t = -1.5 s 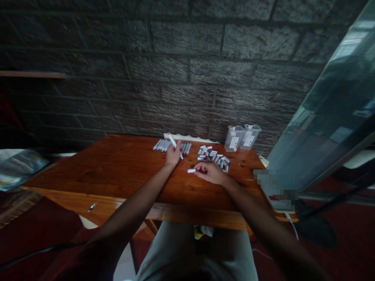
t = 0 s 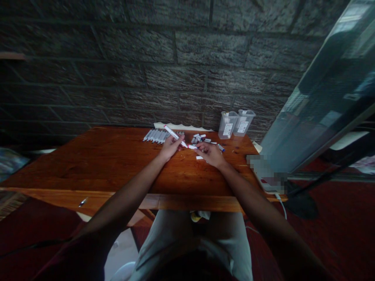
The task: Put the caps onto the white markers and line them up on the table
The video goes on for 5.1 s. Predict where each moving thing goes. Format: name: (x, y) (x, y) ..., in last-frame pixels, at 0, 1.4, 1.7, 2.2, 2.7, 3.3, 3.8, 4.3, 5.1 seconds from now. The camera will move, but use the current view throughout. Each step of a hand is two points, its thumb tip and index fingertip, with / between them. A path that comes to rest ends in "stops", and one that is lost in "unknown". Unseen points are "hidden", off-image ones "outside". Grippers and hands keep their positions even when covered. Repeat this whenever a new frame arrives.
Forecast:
white marker: (175, 137) (184, 142) stops
left hand: (185, 136)/(183, 139) (193, 148)/(189, 148) (192, 147)/(189, 148) (192, 148)/(189, 149) stops

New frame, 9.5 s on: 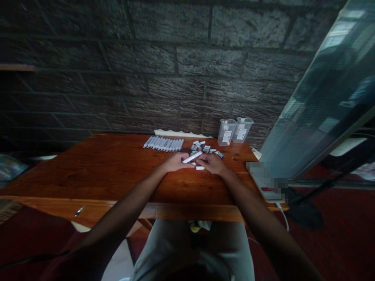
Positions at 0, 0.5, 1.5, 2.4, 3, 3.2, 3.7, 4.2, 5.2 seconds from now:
white marker: (191, 158) (188, 155) (187, 150) (189, 151) (189, 151) (189, 151) (189, 150) (192, 156) (184, 151)
white cap with pink end: (200, 168) (199, 164) (200, 154) (195, 155) (194, 158) stops
white marker cap: (193, 164) (192, 161) (194, 155) stops
left hand: (194, 167)/(188, 165) (192, 162)/(186, 162) (191, 156)/(186, 160) (193, 158)/(189, 161) (193, 158)/(190, 161) (193, 157)/(190, 161) (194, 157)/(190, 161) (192, 155)/(189, 162) (186, 148)/(184, 150)
right hand: (198, 161)/(197, 163) (199, 167)/(200, 167) (200, 157)/(198, 157) (196, 161)/(194, 154) (195, 162)/(194, 156) (195, 162)/(194, 159) (196, 162)/(195, 162) stops

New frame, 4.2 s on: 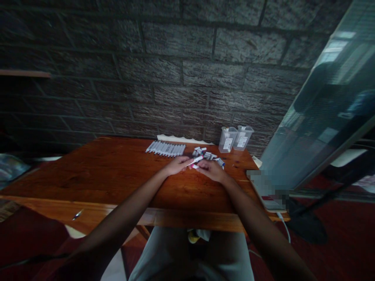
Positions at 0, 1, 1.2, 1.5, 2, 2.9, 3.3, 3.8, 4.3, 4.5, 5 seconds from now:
white marker: (194, 162) (185, 156) (185, 156) (186, 157) (193, 156) (183, 154) stops
left hand: (193, 161)/(191, 167) (188, 154)/(185, 156) (188, 155)/(185, 156) (189, 155)/(186, 156) (194, 163)/(192, 160) (185, 151)/(186, 147) (186, 150)/(184, 148) (186, 151)/(183, 149) (188, 153)/(185, 150) stops

